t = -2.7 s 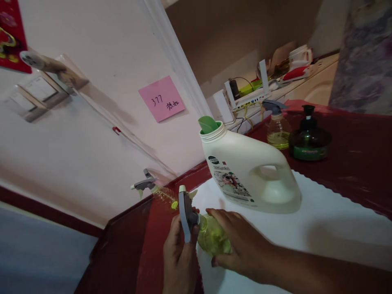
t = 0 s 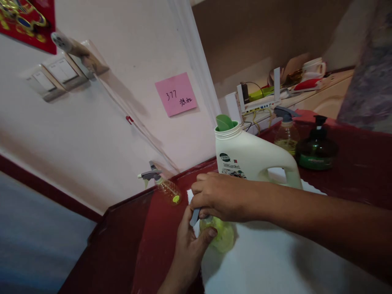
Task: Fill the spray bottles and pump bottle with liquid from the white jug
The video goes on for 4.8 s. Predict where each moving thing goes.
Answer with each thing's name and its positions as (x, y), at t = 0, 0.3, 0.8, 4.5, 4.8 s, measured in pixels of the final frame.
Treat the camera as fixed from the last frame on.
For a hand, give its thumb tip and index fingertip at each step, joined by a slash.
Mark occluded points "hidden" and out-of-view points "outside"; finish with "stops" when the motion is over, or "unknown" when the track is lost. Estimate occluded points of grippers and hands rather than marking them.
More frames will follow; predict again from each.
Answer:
round yellow-green bottle: (220, 234) (221, 235) (222, 235) (351, 174) (351, 174)
grey and pale green spray head: (195, 215) (197, 216) (197, 215) (380, 133) (380, 133)
left hand: (212, 220)/(206, 205) (211, 215)/(207, 210) (214, 215)/(205, 205) (118, 216)/(120, 212) unknown

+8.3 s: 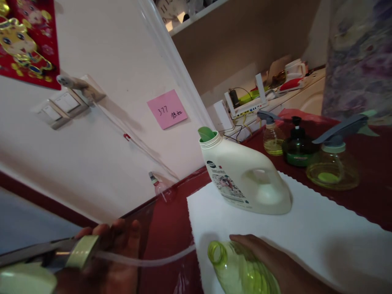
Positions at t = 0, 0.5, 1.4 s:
ribbed yellow-green bottle: (242, 270) (248, 253) (238, 251)
grey spray head with long green trigger: (52, 263) (143, 238) (159, 250)
left hand: (70, 248)/(85, 235) (142, 246)/(139, 237) (164, 243)/(164, 223)
right hand: outside/(225, 239) (259, 284)/(241, 221) (259, 259)/(243, 218)

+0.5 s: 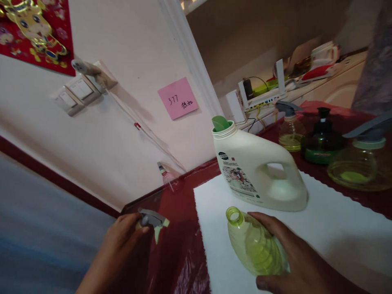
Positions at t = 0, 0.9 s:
ribbed yellow-green bottle: (256, 244) (247, 242)
grey spray head with long green trigger: (153, 221) (167, 234)
left hand: (152, 228)/(149, 220) (172, 228)/(171, 210)
right hand: (267, 274)/(250, 214) (269, 252)/(254, 211)

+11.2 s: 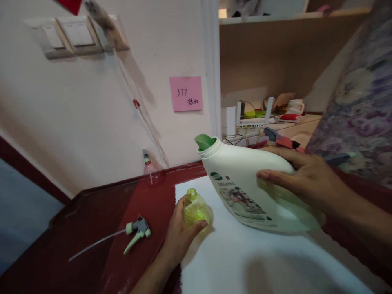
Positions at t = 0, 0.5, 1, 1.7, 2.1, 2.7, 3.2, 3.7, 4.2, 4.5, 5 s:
white detergent jug with green spout: (256, 188) (224, 171) stops
ribbed yellow-green bottle: (197, 211) (200, 211) (200, 211) (197, 212) (197, 212) (196, 212) (197, 212) (200, 213) (200, 218) (197, 218) (194, 220)
grey spray head with long green trigger: (138, 230) (138, 230) (138, 230) (137, 221) (106, 148) (177, 169) (186, 193) (186, 192) (189, 198) (184, 192) (184, 192)
left hand: (205, 217)/(193, 195) (173, 200)/(182, 191) (136, 186)/(138, 181) (128, 222)/(133, 215) (131, 152)/(130, 147) (192, 170)/(183, 164) (196, 195)/(193, 197) (197, 195)/(194, 191) (199, 198)/(198, 193) (204, 201)/(196, 187) (198, 198)/(197, 187)
right hand: (257, 172)/(254, 156) (234, 162)/(235, 153) (245, 163)/(254, 145) (197, 231)/(199, 194) (196, 231)/(198, 197) (195, 233)/(196, 197) (194, 235)/(196, 196) (203, 228)/(202, 191) (194, 189)/(179, 188) (190, 192)/(182, 190) (190, 192)/(185, 190)

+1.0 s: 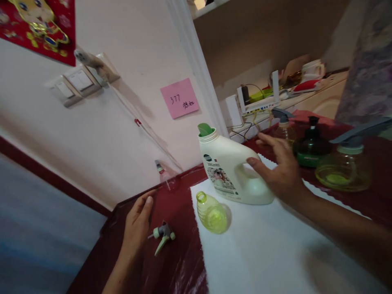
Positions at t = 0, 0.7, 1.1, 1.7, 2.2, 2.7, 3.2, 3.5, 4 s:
ribbed yellow-green bottle: (212, 213) (212, 213) (212, 213) (211, 213) (211, 213) (214, 214) (210, 221) (206, 221) (204, 224)
grey spray head with long green trigger: (164, 234) (161, 227) (98, 185) (174, 181) (192, 199) (194, 197) (196, 203) (192, 198) (192, 197)
left hand: (151, 197)/(154, 192) (154, 228)/(158, 221) (126, 178)/(129, 171) (191, 178)/(185, 172) (203, 198)/(203, 200) (205, 198)/(204, 194) (207, 201)/(207, 195) (211, 204)/(204, 190) (204, 202)/(205, 190)
right hand: (247, 159)/(255, 136) (214, 232)/(211, 195) (213, 232)/(211, 197) (213, 234)/(209, 198) (213, 235)/(208, 197) (220, 228)/(213, 192) (199, 194)/(185, 196) (197, 196)/(189, 196) (197, 196)/(192, 196)

